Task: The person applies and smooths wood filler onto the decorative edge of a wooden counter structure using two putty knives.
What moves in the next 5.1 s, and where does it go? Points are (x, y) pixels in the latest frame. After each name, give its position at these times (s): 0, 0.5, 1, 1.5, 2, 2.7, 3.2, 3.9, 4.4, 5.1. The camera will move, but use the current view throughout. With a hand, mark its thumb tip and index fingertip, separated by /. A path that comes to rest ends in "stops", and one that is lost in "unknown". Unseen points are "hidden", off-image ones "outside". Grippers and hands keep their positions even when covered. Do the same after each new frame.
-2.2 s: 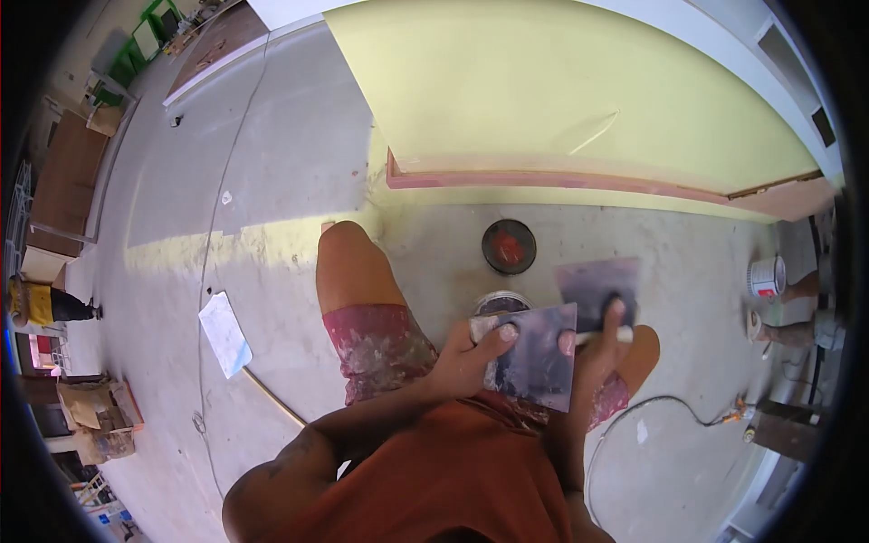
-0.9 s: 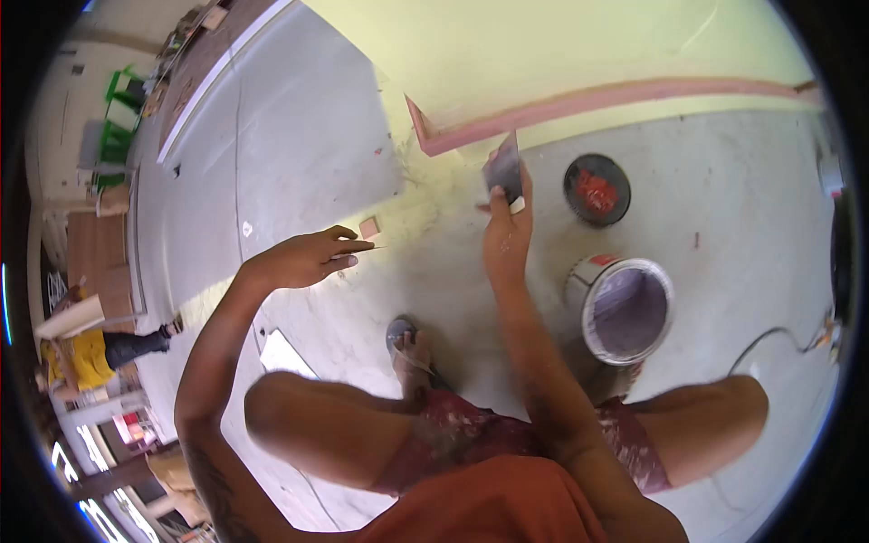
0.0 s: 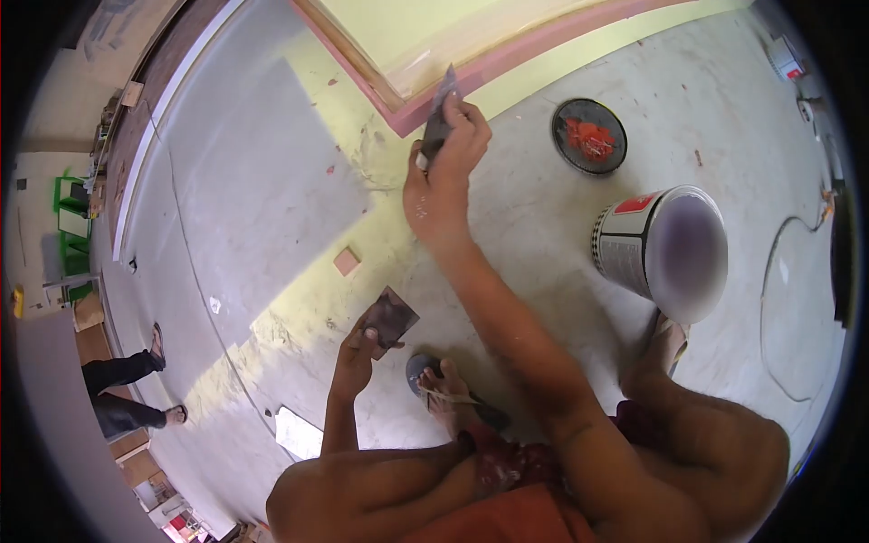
wide putty knife with filler-crusted grip: (388, 318) (349, 303) (336, 251) (388, 274) (377, 297) (340, 300) (342, 300) (345, 293) (337, 308) (335, 301)
wide putty knife with white grip: (439, 119) (396, 187) (467, 206) (512, 140) (477, 132) (386, 166) (460, 111) (478, 146) (400, 153) (413, 237)
left hand: (374, 328)/(387, 307) (324, 306)/(333, 289) (319, 279)/(327, 236) (379, 311)/(409, 273) (376, 317)/(390, 284) (345, 318)/(335, 283) (339, 317)/(336, 287) (331, 307)/(339, 281) (317, 319)/(326, 296) (295, 297)/(321, 268)
right hand: (428, 150)/(449, 98) (399, 223)/(394, 165) (452, 248)/(445, 200) (503, 161)/(497, 134) (458, 166)/(469, 115) (390, 203)/(397, 147) (453, 147)/(466, 94) (470, 174)/(480, 129) (392, 183)/(411, 128) (432, 265)/(395, 232)

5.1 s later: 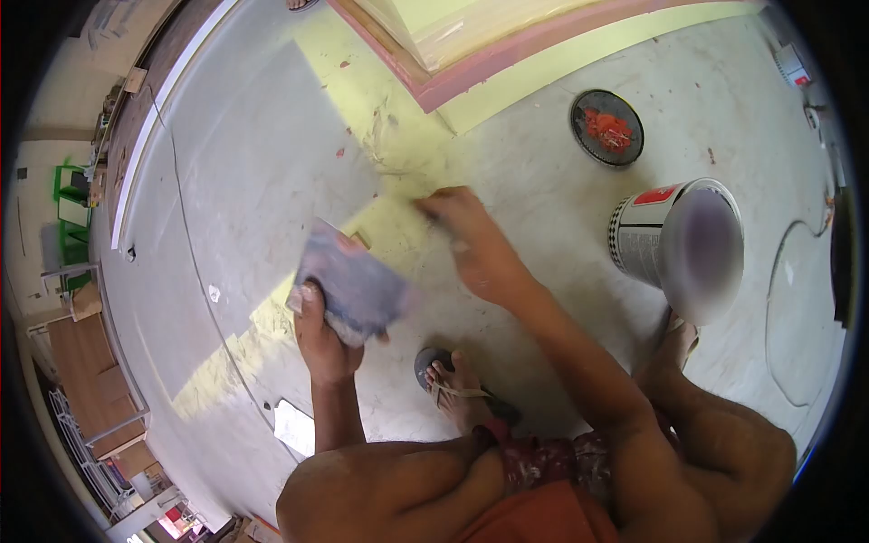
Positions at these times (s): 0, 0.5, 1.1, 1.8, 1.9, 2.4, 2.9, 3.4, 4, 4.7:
wide putty knife with filler-crusted grip: (350, 285) (409, 286) (404, 288) (341, 285) (352, 284) (374, 308) (357, 290) (375, 318) (355, 297) (362, 311)
wide putty knife with white grip: (434, 219) (513, 164) (503, 122) (408, 146) (417, 179) (548, 96) (415, 139) (499, 172) (421, 126) (558, 81)
left hand: (306, 280)/(335, 249) (382, 320)/(425, 286) (394, 316)/(416, 282) (327, 308)/(334, 275) (321, 292)/(339, 266) (313, 294)/(345, 262) (317, 285)/(342, 260) (312, 305)/(347, 262) (309, 288)/(334, 259) (303, 303)/(335, 272)
right hand: (454, 250)/(416, 213) (511, 178)/(496, 157) (478, 146)/(496, 98) (419, 188)/(422, 127) (434, 215)/(417, 160) (521, 146)/(533, 89) (423, 180)/(430, 115) (483, 190)/(487, 133) (418, 169)/(437, 103) (541, 118)/(564, 68)

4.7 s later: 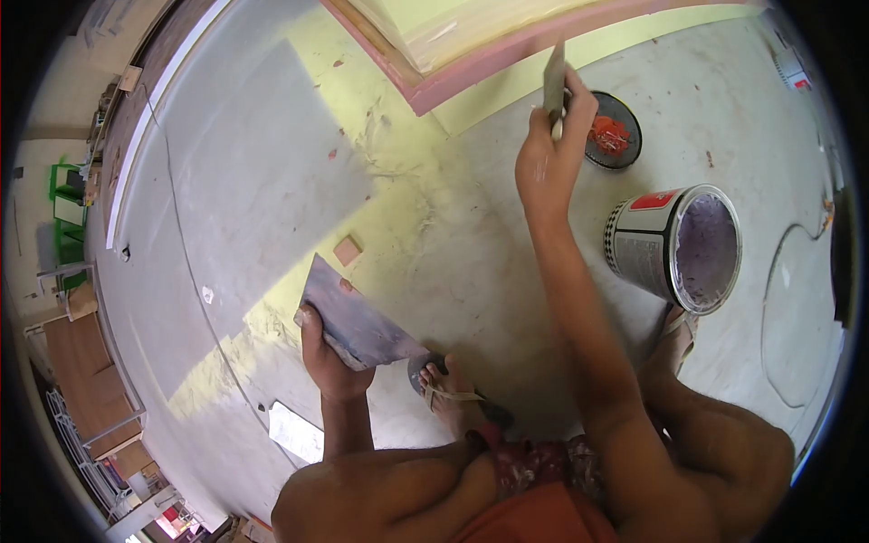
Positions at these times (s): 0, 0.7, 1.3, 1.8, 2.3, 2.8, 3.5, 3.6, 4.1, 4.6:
wide putty knife with filler-crusted grip: (353, 319) (335, 296) (358, 314) (339, 302) (354, 342) (352, 320) (345, 302) (342, 301) (324, 316) (323, 321)
wide putty knife with white grip: (555, 84) (383, 187) (559, 78) (397, 138) (431, 234) (517, 100) (403, 209) (363, 241) (358, 292) (557, 102)
left hand: (293, 311)/(326, 280) (298, 283)/(323, 269) (306, 303)/(332, 269) (301, 289)/(324, 272) (287, 321)/(321, 289) (304, 308)/(331, 276) (309, 294)/(331, 269) (311, 295)/(329, 271) (287, 306)/(312, 278) (280, 314)/(302, 284)
right hand: (538, 122)/(562, 70) (415, 225)/(384, 168) (533, 111)/(550, 58) (403, 191)/(414, 117) (434, 255)/(402, 212) (524, 81)/(518, 89) (407, 218)/(402, 199) (378, 274)/(343, 221) (390, 309)/(347, 294) (574, 92)/(574, 93)

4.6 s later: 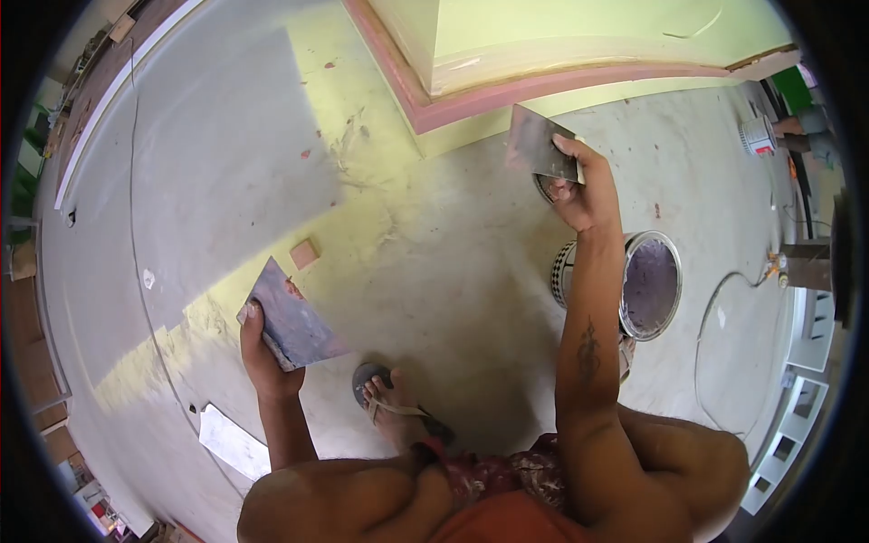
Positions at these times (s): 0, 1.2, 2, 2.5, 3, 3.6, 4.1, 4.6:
wide putty knife with filler-crusted grip: (289, 319) (286, 318) (309, 311) (300, 305) (274, 277) (380, 328) (304, 295) (304, 286)
wide putty knife with white grip: (542, 145) (399, 282) (376, 249) (385, 265) (363, 272) (398, 200) (406, 224) (386, 242)
left hand: (246, 306)/(271, 278) (262, 288)/(282, 275) (262, 295)/(294, 278) (296, 287)/(313, 305) (238, 292)/(259, 272) (363, 341)/(368, 325) (270, 291)/(288, 274) (273, 288)/(292, 279)
right hand: (559, 140)/(558, 140) (403, 270)/(400, 266) (379, 262)/(376, 262) (387, 269)/(379, 254) (366, 283)/(365, 285) (404, 209)/(407, 214) (391, 259)/(388, 249) (370, 284)/(371, 268)

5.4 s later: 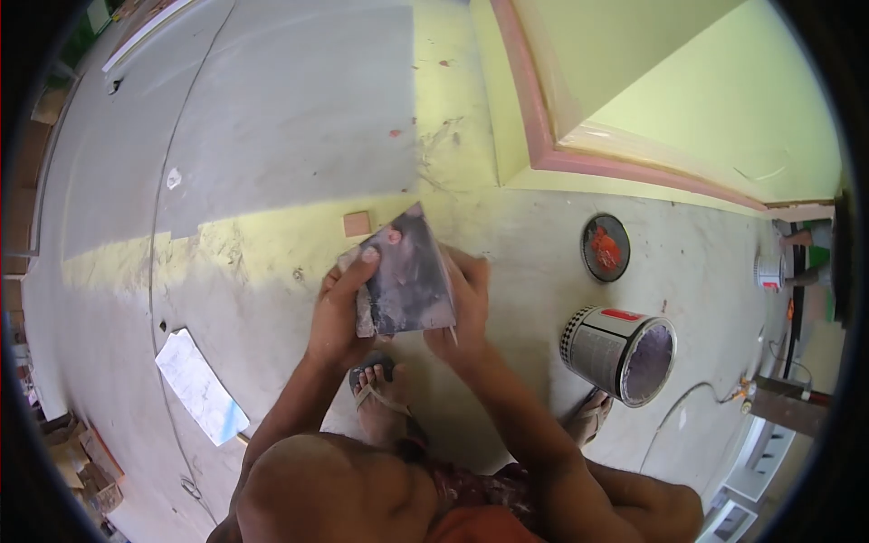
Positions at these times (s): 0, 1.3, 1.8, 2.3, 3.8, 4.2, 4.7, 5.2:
wide putty knife with filler-crusted grip: (405, 276) (429, 302) (371, 264) (397, 263) (370, 258) (389, 250) (371, 280) (391, 257)
wide putty knife with white grip: (452, 301) (460, 216) (481, 230) (540, 206) (472, 209) (435, 259) (433, 233) (371, 320)
left hand: (368, 253)/(390, 240) (384, 271)/(401, 253) (329, 244)/(354, 236) (359, 245)/(382, 242) (341, 249)/(361, 232) (339, 237)/(360, 223) (377, 272)/(383, 296) (357, 247)/(380, 254)
right hand: (434, 287)/(435, 245) (486, 228)/(464, 241) (502, 225)/(488, 231) (564, 203)/(544, 207) (477, 222)/(465, 226) (431, 256)/(434, 237) (456, 224)/(445, 242) (384, 330)/(384, 315)

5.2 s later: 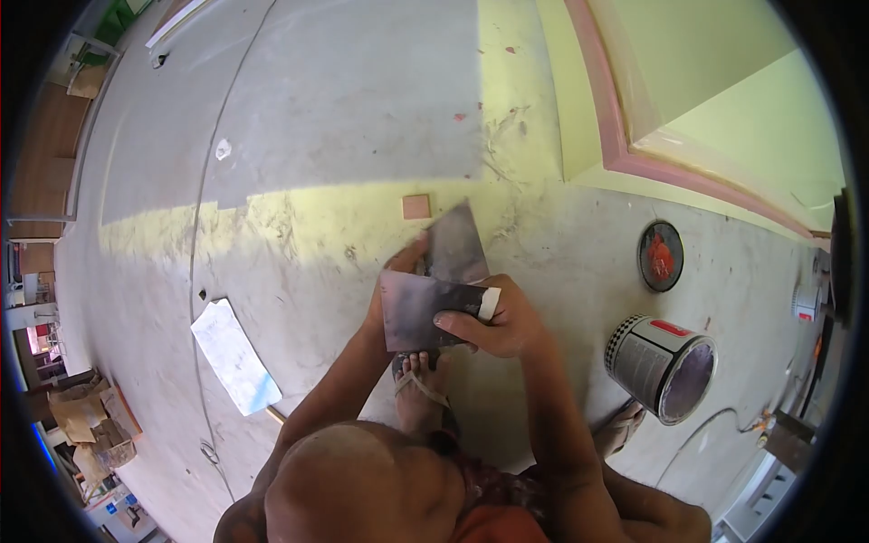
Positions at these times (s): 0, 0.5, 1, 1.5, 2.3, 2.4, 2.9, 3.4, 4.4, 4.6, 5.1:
wide putty knife with filler-crusted grip: (455, 246) (437, 220) (456, 252) (433, 230) (424, 225) (421, 221) (450, 284) (460, 312) (581, 367) (578, 373) (547, 387)
wide putty knife with white grip: (432, 311) (502, 243) (624, 237) (558, 238) (531, 231) (550, 237) (548, 246) (765, 272) (749, 237) (759, 226) (747, 243)
left hand: (420, 232)/(444, 242) (429, 240)/(443, 249) (424, 237)/(446, 245) (398, 230)/(411, 219) (390, 219)/(406, 213) (384, 217)/(403, 214) (439, 278)/(433, 289) (453, 306)/(430, 318) (584, 379)/(564, 367) (582, 384)/(558, 373) (551, 390)/(525, 382)
right hand: (445, 323)/(445, 307) (512, 242)/(502, 257) (607, 252)/(594, 239) (574, 241)/(560, 245) (530, 251)/(522, 269) (554, 244)/(537, 261) (544, 259)/(554, 253) (772, 297)/(768, 288) (755, 260)/(751, 245) (767, 250)/(764, 233) (759, 262)/(754, 243)

